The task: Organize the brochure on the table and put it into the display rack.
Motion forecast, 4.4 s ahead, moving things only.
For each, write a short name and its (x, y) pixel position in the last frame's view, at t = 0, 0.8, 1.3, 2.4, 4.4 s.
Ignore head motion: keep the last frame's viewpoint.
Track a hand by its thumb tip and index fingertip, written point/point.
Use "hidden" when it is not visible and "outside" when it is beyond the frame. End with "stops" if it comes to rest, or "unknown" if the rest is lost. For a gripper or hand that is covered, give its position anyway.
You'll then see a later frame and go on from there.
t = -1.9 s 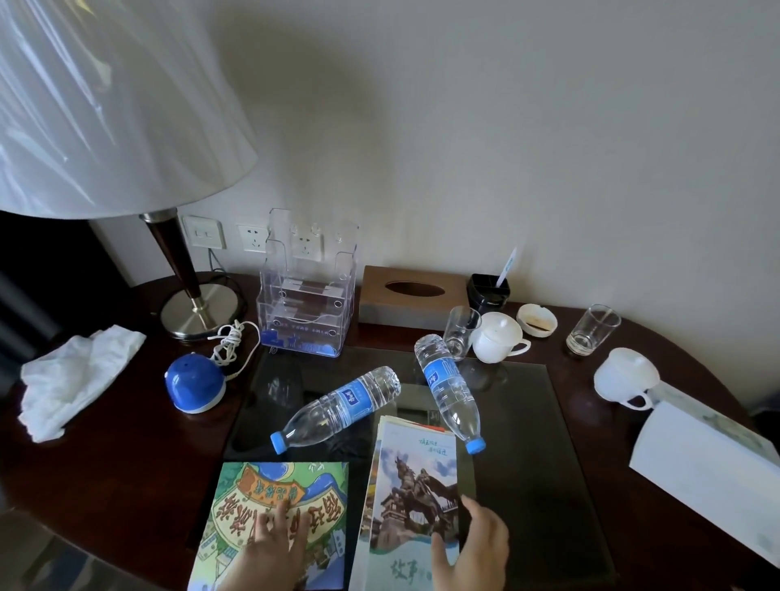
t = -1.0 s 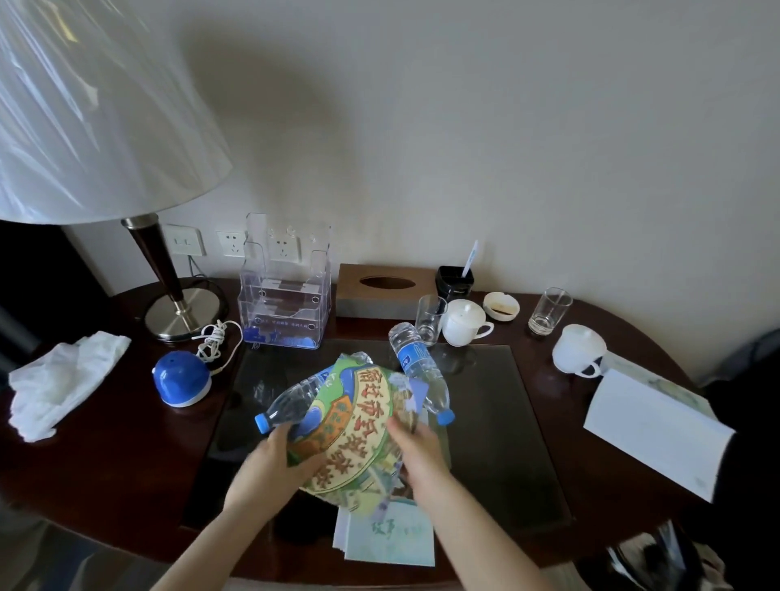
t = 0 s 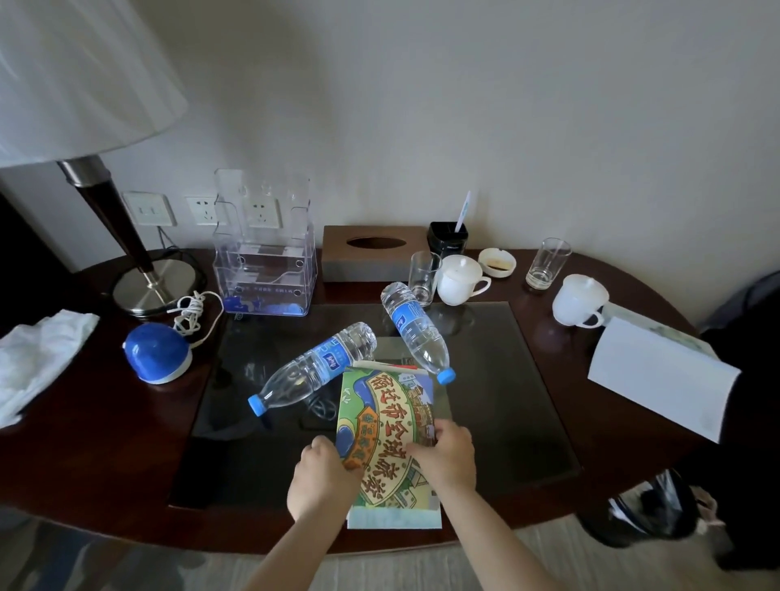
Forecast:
green cartoon brochure: (388, 439) (412, 435) (427, 453) (439, 455) hidden
horse statue brochure stack: (394, 517) (395, 352) (386, 378) (385, 406) hidden
left hand: (360, 461)/(337, 455) (382, 438)/(368, 447) (367, 437)/(372, 461) (359, 440)/(344, 417) unknown
right hand: (403, 440)/(419, 431) (410, 459)/(431, 449) (438, 465)/(447, 452) (452, 468)/(460, 454) unknown

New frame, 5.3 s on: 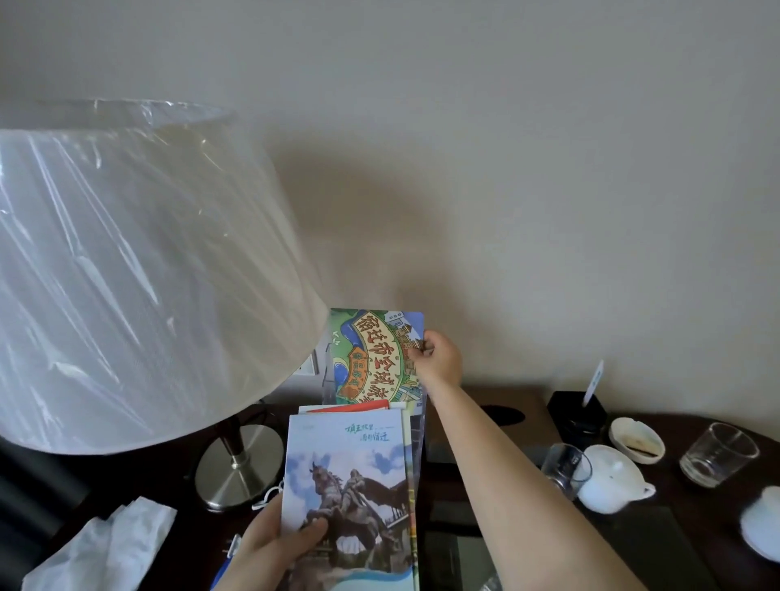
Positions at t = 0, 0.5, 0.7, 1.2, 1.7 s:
green cartoon brochure: (375, 359) (389, 351) stops
horse statue brochure stack: (350, 506) (357, 507) (384, 499) (417, 402) (379, 410)
left hand: (326, 530)/(326, 489) (333, 520)/(337, 483) (357, 496)/(364, 466) (368, 405)/(360, 395) (339, 413)/(334, 405)
right hand: (410, 348)/(413, 348) (436, 359)/(432, 375) (429, 445)/(418, 441) (445, 390)/(445, 377) (410, 402)/(411, 391)

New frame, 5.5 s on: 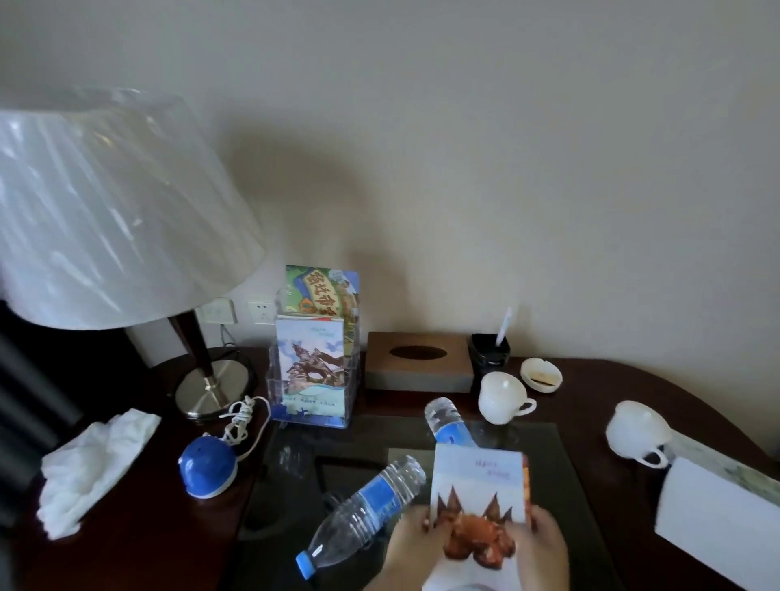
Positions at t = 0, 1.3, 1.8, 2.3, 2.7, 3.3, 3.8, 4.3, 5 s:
crab cover brochure stack: (478, 526) (321, 353) (317, 373) (312, 366) stops
red building brochure: hidden hidden hidden (440, 560) outside outside outside (469, 566) (359, 259)
left hand: (451, 518)/(452, 518) (284, 334)/(278, 322) (275, 350)/(285, 313) (361, 485)/(374, 478) (413, 586)/outside outside outside (424, 549)/(430, 544) (280, 407)/(283, 402)
right hand: (502, 512)/(491, 514) (342, 336)/(345, 336) (338, 328)/(337, 323) (459, 445)/(453, 445) (488, 555)/(486, 567) outside outside (481, 573)/(491, 567) (413, 286)/(413, 292)

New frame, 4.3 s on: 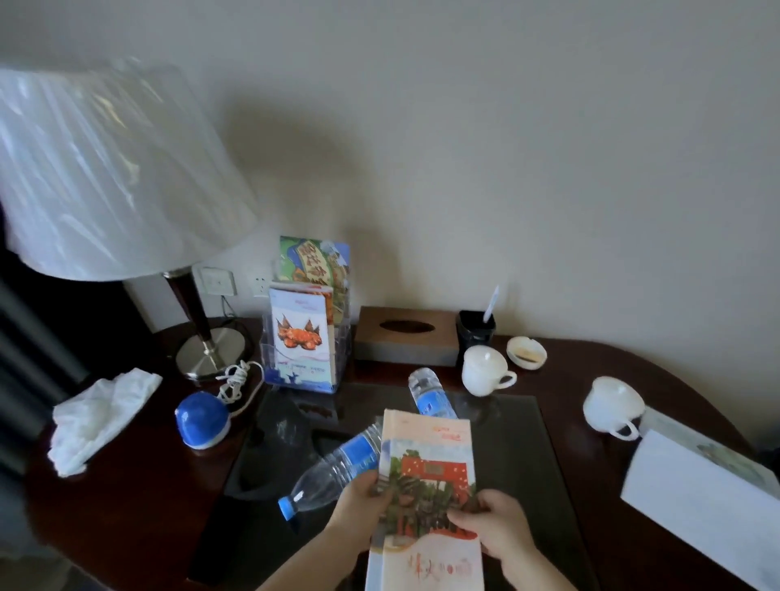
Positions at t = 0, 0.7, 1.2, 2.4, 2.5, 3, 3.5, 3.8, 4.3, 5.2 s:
red building brochure: (427, 502) (363, 239) (316, 224) (312, 260) stops
barrel-shaped building brochure stack: hidden (275, 350) (253, 352) (274, 301) (288, 279) (289, 283) (288, 300) (292, 307) (303, 304) (305, 304)
left hand: (394, 496)/(401, 493) (267, 364)/(269, 359) (241, 382)/(246, 361) (272, 316)/(275, 307) (283, 294)/(286, 286) (271, 292)/(268, 289) (271, 304)/(268, 307) (280, 309)/(273, 313) (282, 309)/(277, 305) (295, 335)/(283, 333)
right hand: (446, 520)/(456, 516) (397, 257)/(397, 263) (345, 236)/(346, 241) (337, 253)/(332, 278) (331, 281)/(332, 282) (332, 298)/(334, 296) (327, 311)/(327, 308) (335, 315)/(334, 310) (339, 321)/(340, 323) (338, 323)/(343, 317)

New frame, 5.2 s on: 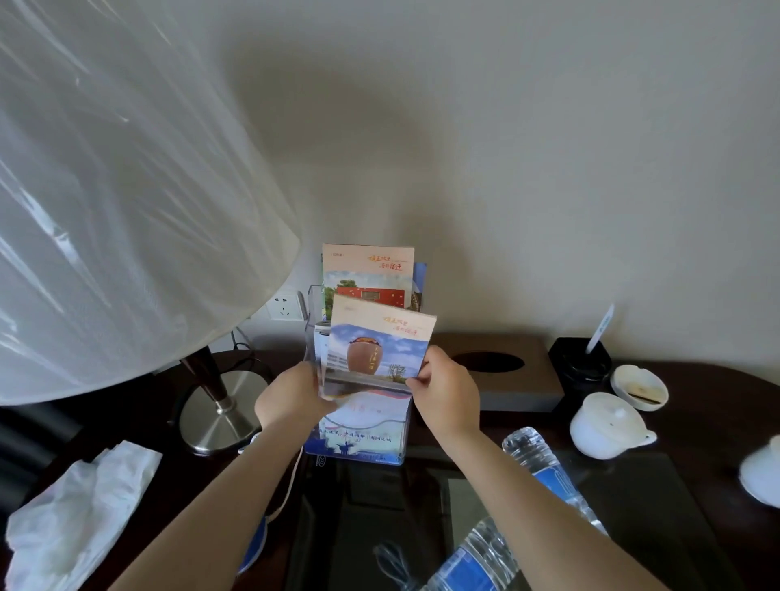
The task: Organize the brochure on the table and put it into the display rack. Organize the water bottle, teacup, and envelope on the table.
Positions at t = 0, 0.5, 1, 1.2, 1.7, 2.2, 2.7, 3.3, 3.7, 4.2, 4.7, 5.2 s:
barrel-shaped building brochure stack: (372, 363) (365, 381) (364, 398) stops
blue-capped water bottle: (469, 567) (469, 567) (469, 567) (469, 567) (469, 567) (469, 567) (462, 590) (463, 561) (515, 500) (510, 465) (483, 412) (478, 416)
blue-capped water bottle: (556, 481) (556, 481) (556, 481) (556, 481) (556, 481) (556, 481) (548, 497) (548, 486) (546, 436) (522, 412) stops
left hand: (348, 395)/(328, 389) (326, 347)/(317, 345) (334, 410)/(328, 412) (352, 447)/(341, 465) outside/(657, 393) (695, 555)/(585, 501) outside/(427, 575) (437, 571)/(414, 545) (537, 485)/(491, 428) (530, 458)/(504, 427) (505, 406)/(482, 372) (498, 416)/(481, 380)
right hand: (409, 376)/(415, 366) (405, 359)/(415, 354) (409, 423)/(414, 407) (480, 475)/(495, 453) outside outside outside/(632, 567) (604, 560)/(618, 531) (601, 426)/(616, 439) (533, 402)/(555, 374) (525, 402)/(541, 372) (523, 410)/(541, 371)

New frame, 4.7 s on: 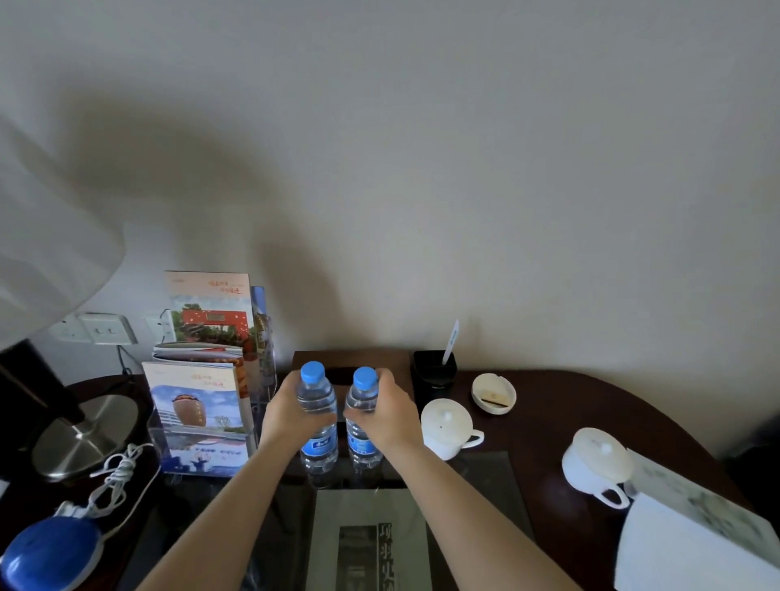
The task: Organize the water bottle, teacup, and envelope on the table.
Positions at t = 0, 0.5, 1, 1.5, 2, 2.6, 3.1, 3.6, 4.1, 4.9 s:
white lidded teacup: (596, 463) (596, 463) (596, 463) (596, 463) (596, 463) (576, 448) (517, 417) (508, 431) (494, 437) (518, 442)
white lidded teacup: (446, 428) (446, 428) (446, 428) (446, 428) (446, 428) (446, 428) (446, 421) (443, 427) (441, 433) (476, 442)
left hand: (335, 414)/(317, 383) (331, 424)/(316, 391) (330, 431)/(297, 397) (451, 488)/(444, 482) (593, 476)/(575, 410) (575, 462)/(550, 408) (460, 448)/(462, 416) (455, 467)/(463, 448) (447, 475)/(444, 465) (670, 544)/(663, 489)
right hand: (345, 408)/(366, 381) (344, 416)/(367, 380) (346, 417)/(377, 377) (542, 484)/(565, 428) (622, 506)/(645, 470) (585, 474)/(583, 491) (526, 439)/(519, 454) (516, 453)/(509, 470) (494, 461)/(484, 474) (736, 541)/(745, 508)

